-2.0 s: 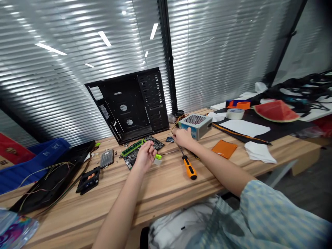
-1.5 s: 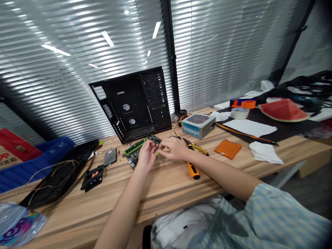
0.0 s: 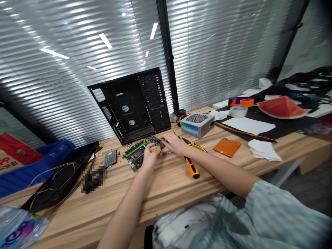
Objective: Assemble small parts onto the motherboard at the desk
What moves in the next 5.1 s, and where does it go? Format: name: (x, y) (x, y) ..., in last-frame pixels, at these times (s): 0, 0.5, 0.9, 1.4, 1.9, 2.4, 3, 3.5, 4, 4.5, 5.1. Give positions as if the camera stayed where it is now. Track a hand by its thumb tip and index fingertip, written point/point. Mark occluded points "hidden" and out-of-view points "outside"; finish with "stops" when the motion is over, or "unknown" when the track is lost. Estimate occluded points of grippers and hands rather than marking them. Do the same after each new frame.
small square chip in lime-green holder: (154, 149) (146, 147) (146, 146) (147, 147) (146, 145) (148, 145) (147, 144) (148, 144) (146, 143) (153, 143) (154, 144)
left hand: (162, 148)/(155, 144) (153, 145)/(146, 144) (152, 146)/(144, 142) (152, 149)/(145, 139) (151, 146)/(145, 137) (148, 146)/(144, 137) (150, 144)/(144, 135) (149, 146)/(144, 135) (147, 145)/(141, 135) (150, 147)/(149, 137) (157, 145)/(156, 142)
right hand: (163, 142)/(160, 141) (175, 128)/(173, 126) (175, 126)/(174, 126) (176, 125)/(173, 125) (176, 125)/(175, 122) (172, 129)/(170, 128) (166, 153)/(163, 151) (179, 121)/(177, 122) (184, 119)/(180, 118) (192, 116)/(187, 115) (176, 121)/(175, 119)

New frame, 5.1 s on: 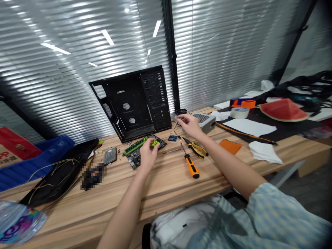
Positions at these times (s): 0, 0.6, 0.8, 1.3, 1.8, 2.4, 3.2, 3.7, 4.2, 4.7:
small square chip in lime-green holder: (155, 143) (164, 154) (163, 157) stops
left hand: (158, 144)/(156, 141) (165, 155)/(169, 153) (164, 145)/(167, 143) (174, 149)/(166, 141) (169, 147)/(170, 153) (152, 138)/(155, 140) (146, 139)/(149, 140) (144, 139)/(149, 141) stops
right hand: (178, 120)/(176, 118) (170, 126)/(169, 125) (170, 127)/(169, 126) (168, 130)/(167, 129) (171, 128)/(170, 128) (165, 153)/(164, 152) (161, 149)/(161, 150) (156, 157)/(156, 158) (158, 155)/(158, 157) (159, 157)/(158, 157)

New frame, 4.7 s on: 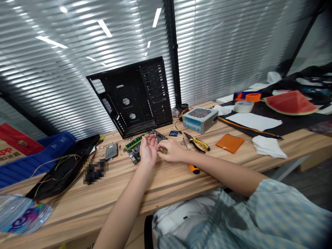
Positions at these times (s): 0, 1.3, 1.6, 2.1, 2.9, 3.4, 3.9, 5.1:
right hand: (159, 153)/(159, 152) (167, 140)/(167, 141) (168, 139)/(169, 141) (168, 137)/(170, 139) (164, 140)/(165, 142) (163, 143)/(164, 145) (160, 150)/(162, 152) (167, 138)/(167, 140)

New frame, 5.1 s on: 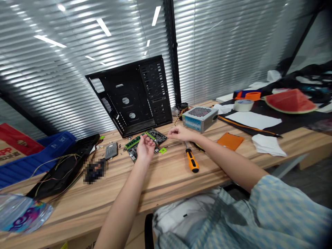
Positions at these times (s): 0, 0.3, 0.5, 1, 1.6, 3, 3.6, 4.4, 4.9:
small clear plastic cover: hidden hidden hidden (160, 149) (159, 148) (176, 120) (185, 113) (165, 142) hidden
left hand: (142, 135)/(146, 136) (147, 134)/(151, 136) (150, 131)/(154, 136) (153, 132)/(156, 138) (146, 130)/(151, 137) (162, 138)/(161, 148) (119, 137)/(126, 139) (123, 136)/(126, 131) (136, 131)/(139, 127)
right hand: (167, 137)/(167, 139) (166, 137)/(166, 139) (168, 143)/(166, 143) (161, 154)/(157, 148) (160, 152)/(162, 152) (174, 120)/(176, 126) (182, 114)/(181, 117) (165, 144)/(164, 145) (170, 150)/(164, 152)

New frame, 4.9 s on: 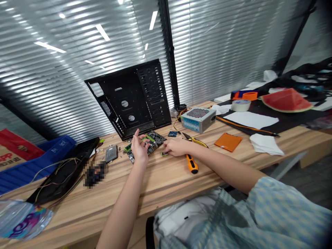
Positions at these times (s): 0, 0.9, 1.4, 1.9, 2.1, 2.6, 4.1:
left hand: (135, 134)/(138, 130) (151, 137)/(154, 133) (154, 139)/(146, 134) (163, 148)/(164, 142) (169, 154)/(169, 149) (164, 155)/(168, 149) (164, 155)/(166, 143)
right hand: (169, 152)/(164, 154) (157, 138)/(156, 140) (180, 88)/(181, 88) (177, 100)/(181, 100) (181, 124)/(178, 125) (175, 135)/(174, 137) (176, 138)/(175, 140)

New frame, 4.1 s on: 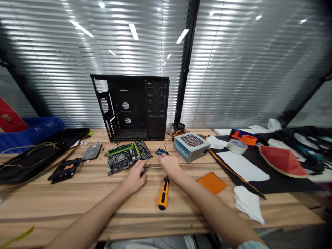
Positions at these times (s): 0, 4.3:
left hand: (143, 173)/(150, 161) outside
right hand: (162, 159)/(161, 159) (190, 119)/(184, 117)

